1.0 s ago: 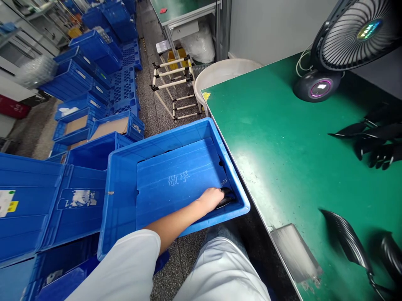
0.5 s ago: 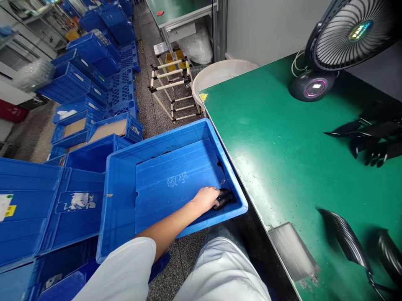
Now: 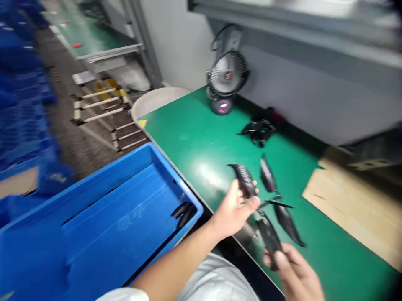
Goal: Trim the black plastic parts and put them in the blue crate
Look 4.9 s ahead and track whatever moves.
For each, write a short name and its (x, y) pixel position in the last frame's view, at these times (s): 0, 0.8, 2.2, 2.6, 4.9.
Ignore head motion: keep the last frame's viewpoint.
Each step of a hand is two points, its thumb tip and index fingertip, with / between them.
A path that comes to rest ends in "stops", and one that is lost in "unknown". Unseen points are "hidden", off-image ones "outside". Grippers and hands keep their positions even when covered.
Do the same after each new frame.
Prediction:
curved black plastic part: (244, 180) (399, 224) hidden (356, 224) (270, 220)
curved black plastic part: (288, 224) outside hidden outside (307, 230)
curved black plastic part: (269, 238) (349, 275) (345, 272) (364, 258) (364, 258)
curved black plastic part: (268, 174) (384, 207) (354, 264) (376, 270) (376, 270)
thin black plastic sprue: (271, 203) outside outside (378, 267) hidden
left hand: (256, 198)/(248, 179) outside outside (388, 276)/(349, 252) (280, 236)/(281, 226)
right hand: (280, 257)/(272, 254) outside/(377, 298) outside/(394, 283) outside/(381, 266) (296, 227)/(293, 216)

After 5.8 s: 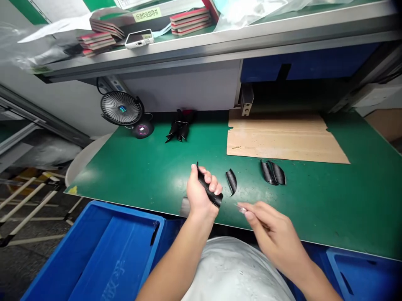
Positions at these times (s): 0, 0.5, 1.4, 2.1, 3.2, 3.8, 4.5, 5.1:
curved black plastic part: (209, 189) (203, 195) (206, 195) (192, 193) (206, 176) stops
curved black plastic part: (231, 181) (231, 181) (231, 181) (231, 181) (219, 191) (205, 195) (203, 194) (199, 189)
white utility knife: (246, 212) (230, 213) (248, 207) (246, 219) (261, 198) (228, 216) (227, 210) (244, 220)
left hand: (195, 165)/(204, 173) (187, 169)/(201, 180) (189, 175)/(201, 182) (195, 176)/(187, 173) (211, 168)/(219, 172) (194, 172)/(200, 178) (189, 176)/(198, 182) (187, 173)/(188, 175)
right hand: (251, 217)/(240, 209) (230, 213)/(237, 231) (225, 208)/(229, 201) (233, 213)/(236, 226) (259, 206)/(254, 182) (228, 218)/(224, 230) (231, 218)/(225, 212) (233, 212)/(227, 216)

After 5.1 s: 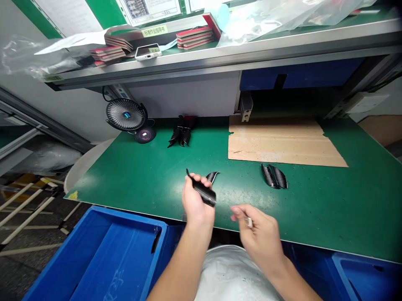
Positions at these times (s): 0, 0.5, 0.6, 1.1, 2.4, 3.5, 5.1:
curved black plastic part: (203, 191) (199, 180) (196, 177) (215, 176) (208, 178) stops
curved black plastic part: (269, 176) (269, 176) (269, 176) (272, 166) (224, 208) (231, 210) (263, 181)
curved black plastic part: (280, 177) (280, 177) (280, 177) (280, 177) (280, 177) (280, 177) (281, 168)
white utility knife: (249, 222) (251, 226) (252, 220) (277, 184) (247, 217) (256, 216) (294, 178)
left hand: (192, 176)/(194, 177) (197, 166)/(201, 170) (197, 164)/(200, 170) (221, 172)/(221, 170) (187, 183)/(195, 209) (203, 179)/(207, 206) (241, 178)/(232, 175)
right hand: (239, 212)/(233, 217) (240, 218)/(240, 231) (243, 215)/(246, 231) (267, 176)/(264, 172) (238, 221)/(227, 202) (239, 212)/(240, 225) (285, 178)/(287, 177)

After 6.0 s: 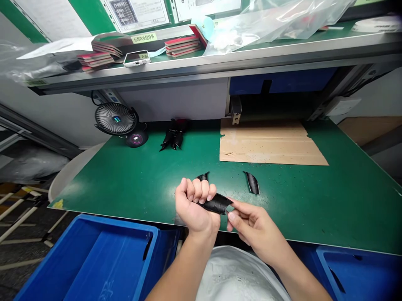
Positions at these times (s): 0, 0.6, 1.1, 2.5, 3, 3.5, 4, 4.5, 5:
curved black plastic part: (204, 177) (204, 177) (204, 177) (204, 177) (204, 177) (207, 189) (186, 230) (175, 225) (169, 227)
curved black plastic part: (217, 204) (217, 206) (216, 205) (233, 192) (241, 189) stops
white utility knife: (237, 212) (233, 212) (236, 211) (247, 201) (273, 200) (269, 214) stops
right hand: (229, 214)/(220, 202) (232, 215)/(234, 229) (238, 215)/(227, 210) (244, 198)/(243, 202) (268, 199)/(278, 189) (227, 209)/(224, 197) (207, 238)/(200, 219) (193, 225)/(190, 214) (194, 227)/(188, 218)

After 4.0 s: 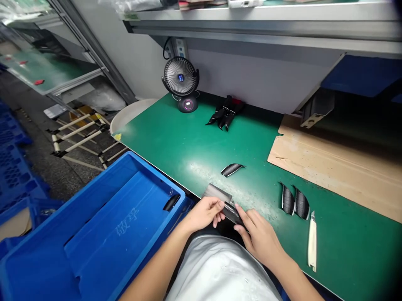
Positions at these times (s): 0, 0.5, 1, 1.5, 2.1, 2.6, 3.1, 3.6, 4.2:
curved black plastic part: (231, 212) (205, 199) (198, 197) (211, 201) (206, 197) (214, 205) (206, 202) (200, 192) (265, 183)
left hand: (225, 203)/(222, 216) (194, 167)/(195, 168) (195, 169)/(196, 170) (195, 169)/(197, 171) (195, 170)/(197, 171) (195, 170)/(196, 172) (195, 170)/(196, 172) (194, 169)/(195, 171) (246, 179)/(246, 179)
right hand: (237, 226)/(235, 206) (223, 207)/(221, 194) (223, 208)/(219, 197) (229, 216)/(219, 204) (224, 207)/(220, 194) (222, 208)/(219, 195) (221, 209)/(216, 198) (220, 208)/(215, 197) (264, 198)/(257, 188)

